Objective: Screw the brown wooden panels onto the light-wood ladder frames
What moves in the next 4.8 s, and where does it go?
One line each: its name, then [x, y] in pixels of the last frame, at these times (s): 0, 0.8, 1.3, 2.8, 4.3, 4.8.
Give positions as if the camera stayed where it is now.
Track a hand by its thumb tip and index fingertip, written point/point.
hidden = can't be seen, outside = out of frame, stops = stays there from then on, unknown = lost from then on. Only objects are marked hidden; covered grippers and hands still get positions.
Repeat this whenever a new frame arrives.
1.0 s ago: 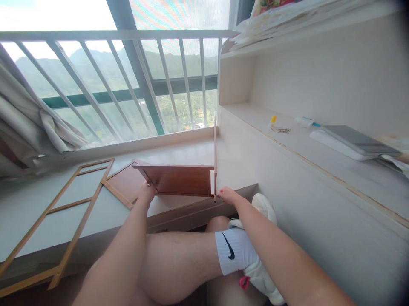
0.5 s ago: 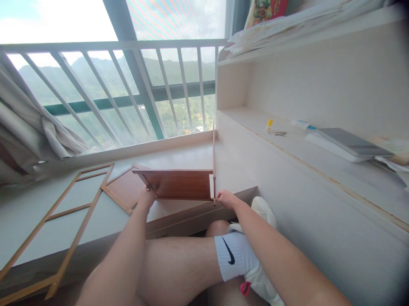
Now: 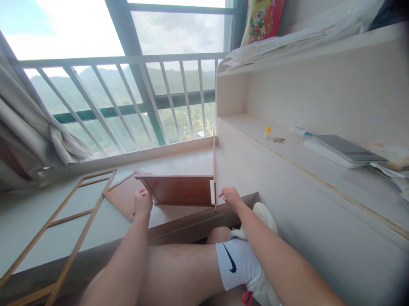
brown wooden panel: [179, 190] [179, 190] [179, 190] [175, 193] [126, 153] [129, 129]
light-wood ladder frame: [215, 170] [215, 170] [215, 170] [210, 169] [194, 185] [192, 187]
right hand: [221, 191]/[219, 197] [226, 182]/[230, 189] [253, 147]/[255, 149] [203, 175]/[206, 179] [203, 135]/[207, 143] [220, 143]/[224, 150]

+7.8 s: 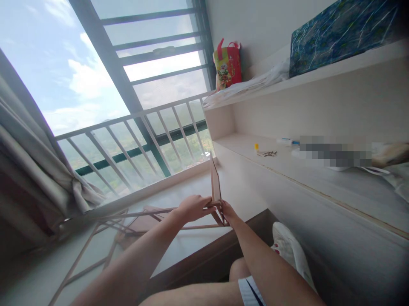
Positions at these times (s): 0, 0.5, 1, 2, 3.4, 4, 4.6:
light-wood ladder frame: [153, 221] [160, 217] [162, 214] [163, 217] [155, 218] stops
left hand: [216, 210]/[207, 208] [220, 202]/[211, 201] [223, 198]/[215, 197] [194, 214]/[194, 215] [226, 193]/[224, 184] [220, 193]/[223, 185] [220, 195]/[221, 186]
right hand: [218, 198]/[216, 202] [221, 199]/[220, 207] [223, 201]/[221, 206] [225, 200]/[223, 194] [270, 156]/[268, 154] [270, 155]/[270, 156] [271, 156]/[271, 156]

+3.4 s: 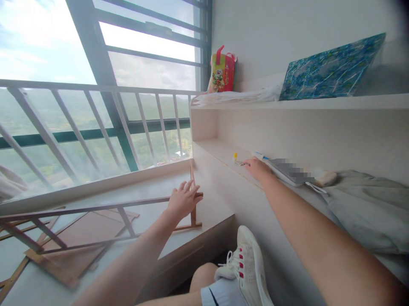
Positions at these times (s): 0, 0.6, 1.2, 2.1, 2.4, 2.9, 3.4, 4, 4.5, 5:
small metal screw: hidden hidden [245, 164] [213, 180] [198, 198] stops
left hand: [202, 197]/[201, 187] [196, 196]/[200, 189] [196, 198]/[198, 189] stops
right hand: [246, 165]/[244, 164] [245, 165]/[245, 165] [246, 166]/[247, 166] [216, 182]/[216, 181] [201, 202]/[201, 203] [197, 199]/[198, 201] [198, 198]/[197, 200] [195, 197]/[194, 203] [195, 199]/[193, 201] [197, 199]/[194, 205]

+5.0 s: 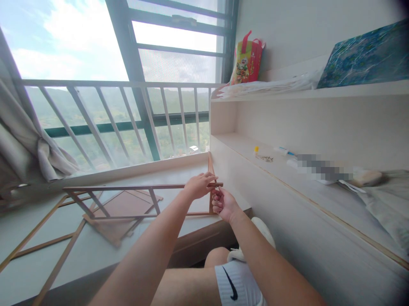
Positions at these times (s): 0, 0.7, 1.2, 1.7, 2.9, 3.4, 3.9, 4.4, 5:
metal hex key: hidden hidden [222, 209] [219, 209] [212, 212] [220, 199] [219, 197] [218, 197] [215, 196]
left hand: [214, 188]/[218, 179] [214, 184]/[216, 173] [221, 214]/[220, 220] [221, 216]/[221, 219] [208, 208]/[211, 211] [209, 196]/[209, 191] [211, 199]/[212, 193] [210, 200]/[211, 194] [216, 200]/[216, 198]
right hand: [218, 187]/[215, 192] [219, 201]/[218, 207] [222, 202]/[223, 200] [219, 202]/[218, 201] [214, 215]/[217, 223] [218, 203]/[221, 213] [216, 197]/[218, 206] [219, 194]/[221, 204] [216, 194]/[216, 202]

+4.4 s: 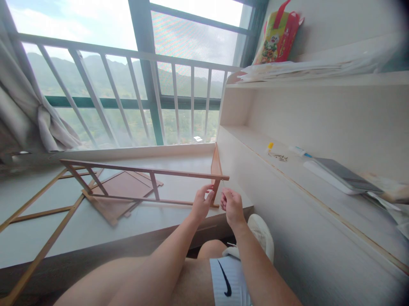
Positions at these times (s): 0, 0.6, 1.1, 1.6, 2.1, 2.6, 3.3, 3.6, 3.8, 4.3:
metal hex key: [223, 191] [220, 189] [223, 188] [223, 183] stops
left hand: [213, 192]/[214, 186] [221, 193]/[220, 192] [223, 190]/[226, 188] [223, 190]/[226, 188] [219, 176]/[229, 171] [219, 176]/[228, 176] stops
right hand: [224, 188]/[225, 199] [221, 188]/[220, 196] [225, 187]/[222, 193] [227, 186]/[222, 194] [229, 185]/[222, 192] [229, 184]/[223, 191] [225, 186]/[225, 196] stops

